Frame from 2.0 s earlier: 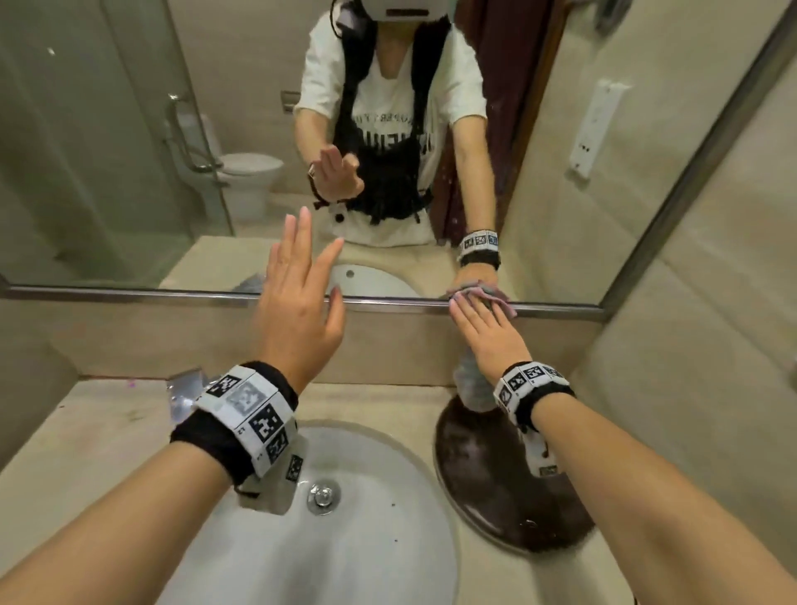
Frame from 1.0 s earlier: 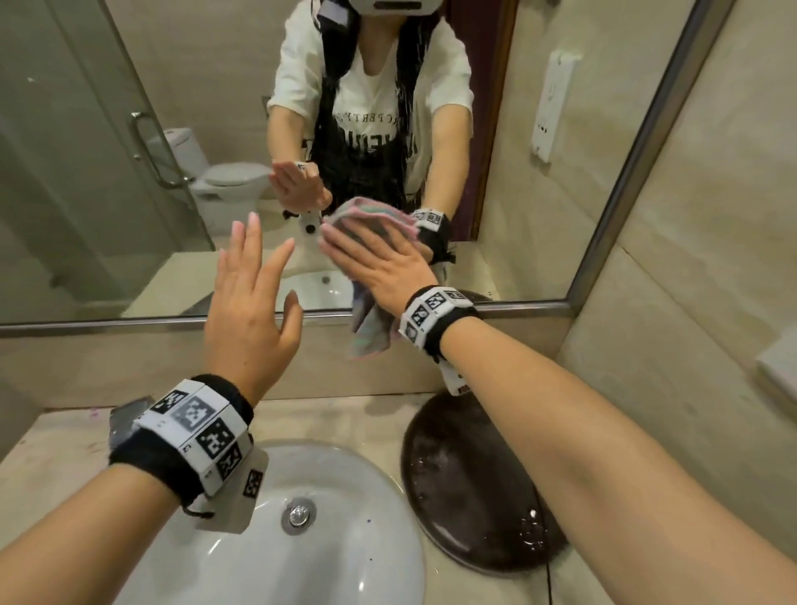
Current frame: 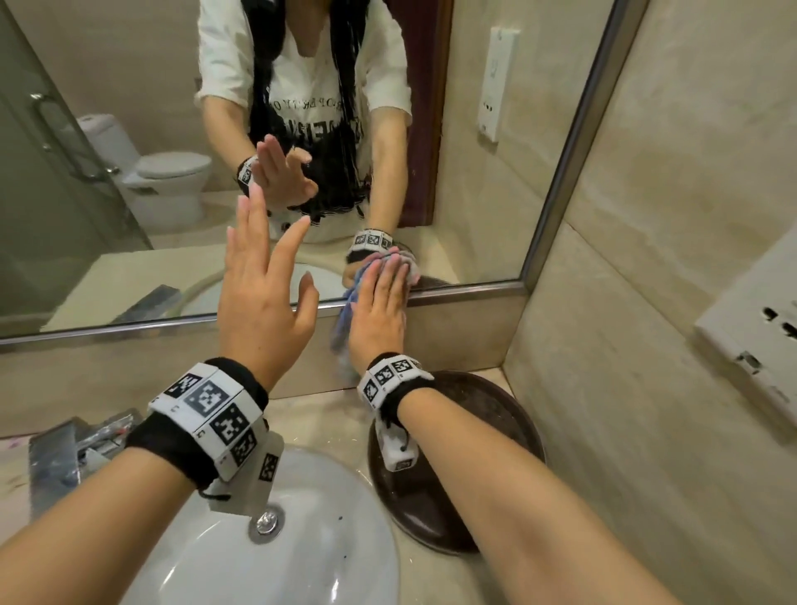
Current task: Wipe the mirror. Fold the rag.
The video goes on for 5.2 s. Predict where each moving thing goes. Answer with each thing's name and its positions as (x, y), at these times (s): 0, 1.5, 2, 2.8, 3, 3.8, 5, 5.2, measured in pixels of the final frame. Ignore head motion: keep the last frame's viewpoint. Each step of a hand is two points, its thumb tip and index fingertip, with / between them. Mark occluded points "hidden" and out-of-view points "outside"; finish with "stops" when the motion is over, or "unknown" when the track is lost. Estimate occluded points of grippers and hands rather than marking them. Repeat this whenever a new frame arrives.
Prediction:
pink and blue striped rag: (361, 299) (283, 53) (290, 6) outside outside (474, 97) outside outside
left hand: (300, 273)/(299, 219) (197, 215)/(162, 140) (151, 118)/(99, 13) unknown
right hand: (359, 300)/(383, 258) (261, 28)/outside outside outside outside (510, 65)/outside unknown

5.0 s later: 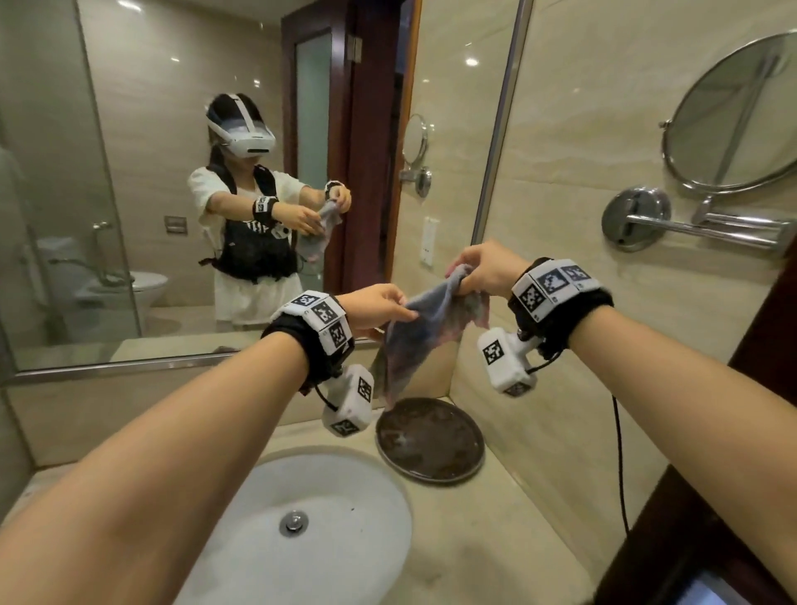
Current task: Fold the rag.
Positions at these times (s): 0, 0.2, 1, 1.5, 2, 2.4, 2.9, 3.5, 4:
pink and blue striped rag: (423, 324) (437, 329) (470, 418) (467, 543) (465, 545) (458, 541) (458, 532) (452, 538) (442, 531)
left hand: (415, 316)/(410, 315) (416, 293)/(410, 283) (428, 396)/(427, 385) (414, 580)/(411, 566) (415, 520)/(414, 518) (408, 499)/(406, 498) (522, 546)/(513, 544) (528, 562)/(520, 560) (441, 537)/(439, 544)
right hand: (454, 289)/(447, 275) (471, 294)/(460, 280) (520, 406)/(521, 399) (536, 603)/(548, 583) (516, 536)/(514, 530) (498, 520)/(500, 511) (527, 529)/(535, 533) (504, 522)/(504, 517) (446, 497)/(454, 485)

